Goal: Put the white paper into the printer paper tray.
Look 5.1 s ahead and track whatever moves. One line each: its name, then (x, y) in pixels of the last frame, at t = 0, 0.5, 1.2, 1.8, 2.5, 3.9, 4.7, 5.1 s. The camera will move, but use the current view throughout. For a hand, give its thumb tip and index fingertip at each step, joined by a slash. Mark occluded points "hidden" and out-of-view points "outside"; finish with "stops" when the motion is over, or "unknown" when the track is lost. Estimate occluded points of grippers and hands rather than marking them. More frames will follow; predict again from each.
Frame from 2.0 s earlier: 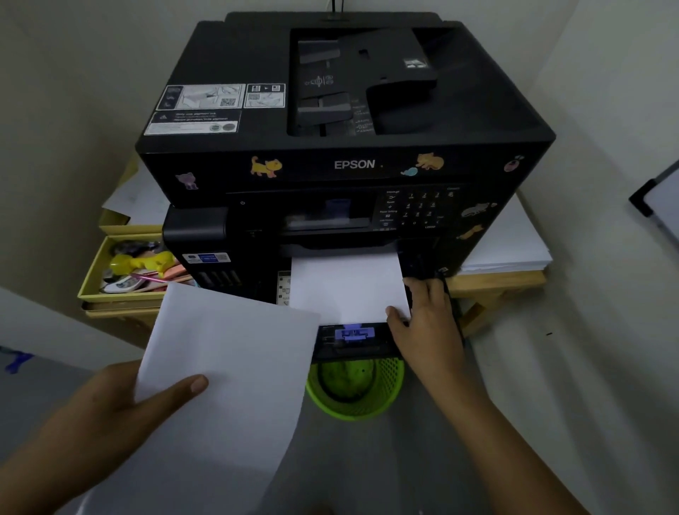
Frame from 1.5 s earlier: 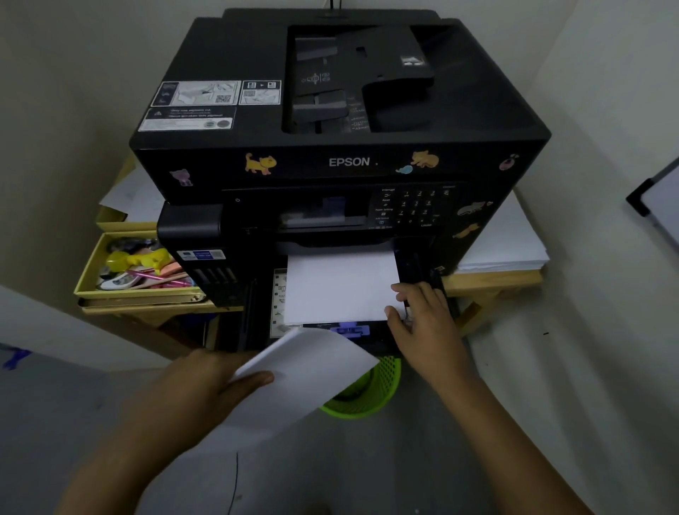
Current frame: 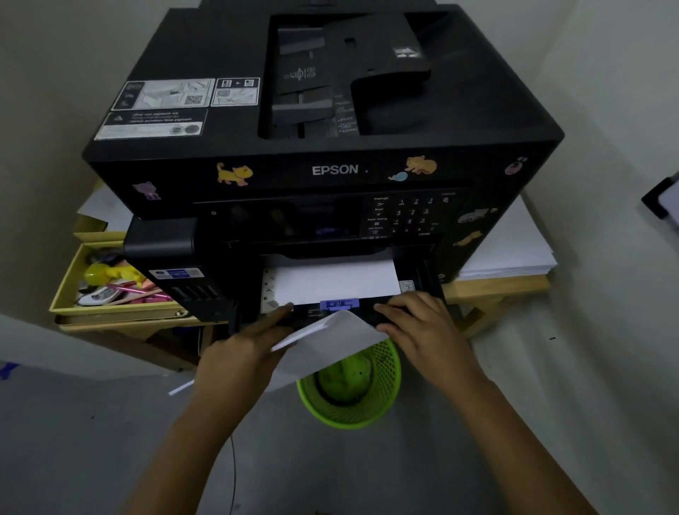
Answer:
stack of white paper: (308, 347) (308, 329) (310, 303) (318, 290) (318, 290) (261, 344) (261, 337) (260, 324)
black printer paper tray: (337, 295) (337, 280) (340, 270) (362, 257) (364, 257) (335, 261) stops
left hand: (286, 348)/(293, 335) (283, 329)/(286, 317) (288, 304)/(283, 298) (296, 282)/(290, 275) (297, 281)/(290, 277) (249, 337)/(234, 338) (244, 327)/(227, 329) (238, 309)/(223, 300)
right hand: (384, 324)/(382, 304) (378, 291)/(387, 270) (395, 285)/(406, 281) (389, 265)/(407, 262) (388, 265)/(407, 264) (349, 279)/(350, 283) (345, 273)/(354, 283) (345, 273)/(355, 288)

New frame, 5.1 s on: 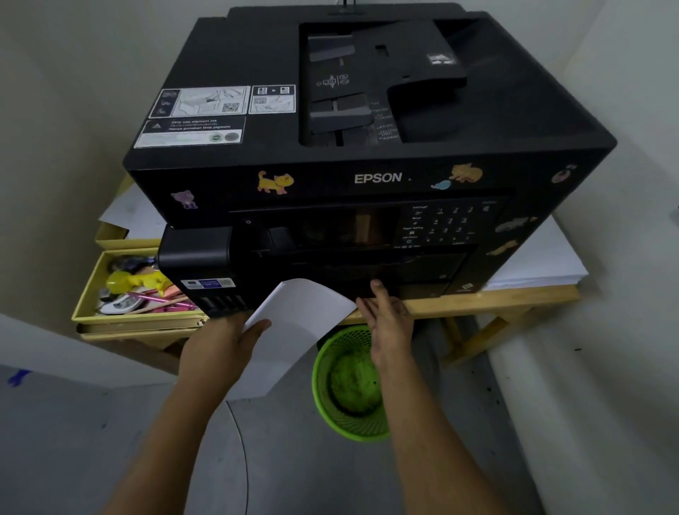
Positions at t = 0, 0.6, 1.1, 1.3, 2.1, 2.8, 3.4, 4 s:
stack of white paper: (286, 334) (276, 347) (261, 368) (261, 372) (283, 382) (279, 390) (319, 370) (354, 411)
black printer paper tray: (359, 290) (361, 300) (360, 312) (361, 314) (366, 319) (371, 339) (362, 343) (362, 343)
left hand: (266, 320)/(249, 310) (263, 327)/(244, 315) (239, 347)/(216, 344) (239, 351)/(215, 352) (259, 362)/(238, 372) (255, 369)/(238, 383) (287, 344)/(284, 327) (309, 340)/(303, 341)
right hand: (372, 283)/(381, 297) (375, 308)/(383, 326) (381, 337)/(380, 348) (382, 338)/(394, 358) (395, 361)/(403, 345) (401, 393)/(408, 377) (382, 364)/(370, 338) (406, 374)/(403, 341)

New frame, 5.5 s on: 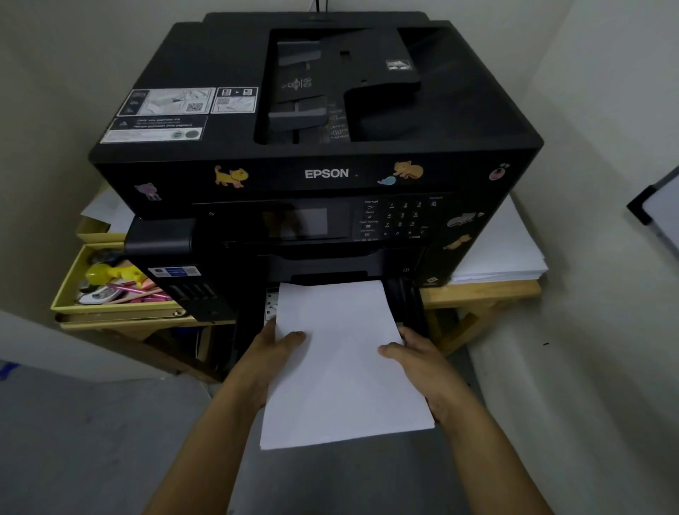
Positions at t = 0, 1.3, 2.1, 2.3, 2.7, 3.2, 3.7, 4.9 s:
stack of white paper: (342, 363) (335, 343) (332, 332) (333, 325) (330, 323) (330, 321) (331, 312) (331, 311)
left hand: (303, 335)/(298, 320) (288, 301)/(284, 298) (282, 312)/(280, 310) (286, 309)/(288, 300) (300, 354)/(287, 308) (297, 371)/(292, 315) (298, 350)/(287, 301) (299, 349)/(279, 290)
right hand: (381, 347)/(377, 329) (374, 327)/(375, 310) (380, 317)/(373, 310) (381, 321)/(368, 298) (360, 358)/(371, 309) (366, 368)/(368, 317) (362, 346)/(369, 304) (370, 347)/(373, 298)

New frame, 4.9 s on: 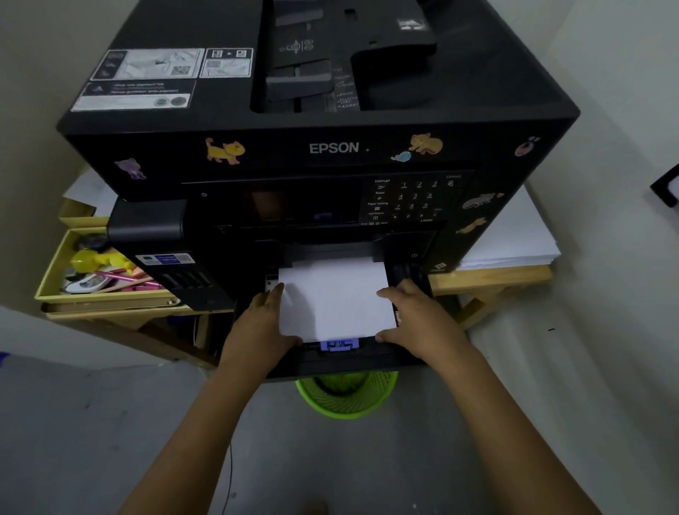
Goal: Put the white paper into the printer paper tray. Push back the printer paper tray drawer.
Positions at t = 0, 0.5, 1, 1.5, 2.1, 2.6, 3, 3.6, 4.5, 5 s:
stack of white paper: (335, 299) (335, 301) (335, 301) (335, 301) (335, 301) (335, 301) (335, 301) (335, 301) (331, 275) (331, 266)
black printer paper tray: (334, 322) (335, 320) (336, 319) (336, 320) (335, 320) (335, 320) (336, 319) (336, 317) (333, 293) (333, 282)
left hand: (302, 339)/(279, 277) (317, 364)/(286, 329) (329, 356)/(274, 311) (332, 359)/(275, 310) (324, 361)/(271, 308) (310, 385)/(282, 321) (304, 386)/(284, 337) (306, 378)/(286, 330) (301, 328)/(289, 293) (288, 305)/(279, 286)
right hand: (376, 336)/(379, 286) (370, 380)/(382, 334) (355, 370)/(389, 307) (355, 374)/(389, 305) (356, 374)/(391, 309) (374, 371)/(387, 326) (373, 371)/(386, 327) (374, 369)/(384, 327) (368, 314)/(371, 289) (384, 295)/(397, 275)

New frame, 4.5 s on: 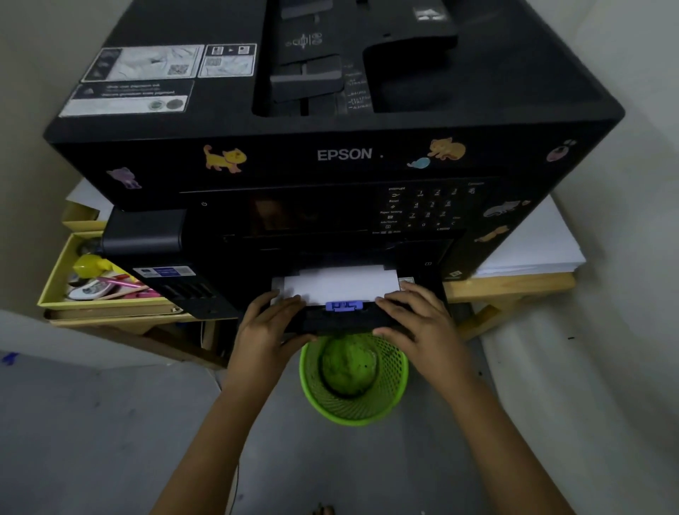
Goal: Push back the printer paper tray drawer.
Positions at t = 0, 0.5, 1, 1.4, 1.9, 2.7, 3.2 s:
black printer paper tray: (342, 303) (342, 291) (341, 287) (341, 282) stops
left hand: (308, 340)/(295, 303) (294, 316)/(285, 296) (290, 303)/(286, 305) (290, 295)/(284, 296) (291, 293)/(280, 293) (293, 279)/(281, 288) (306, 308)/(282, 278)
right hand: (379, 326)/(382, 298) (396, 305)/(410, 285) (401, 298)/(403, 295) (398, 287)/(404, 286) (397, 285)/(416, 285) (394, 275)/(410, 276) (385, 296)/(407, 273)

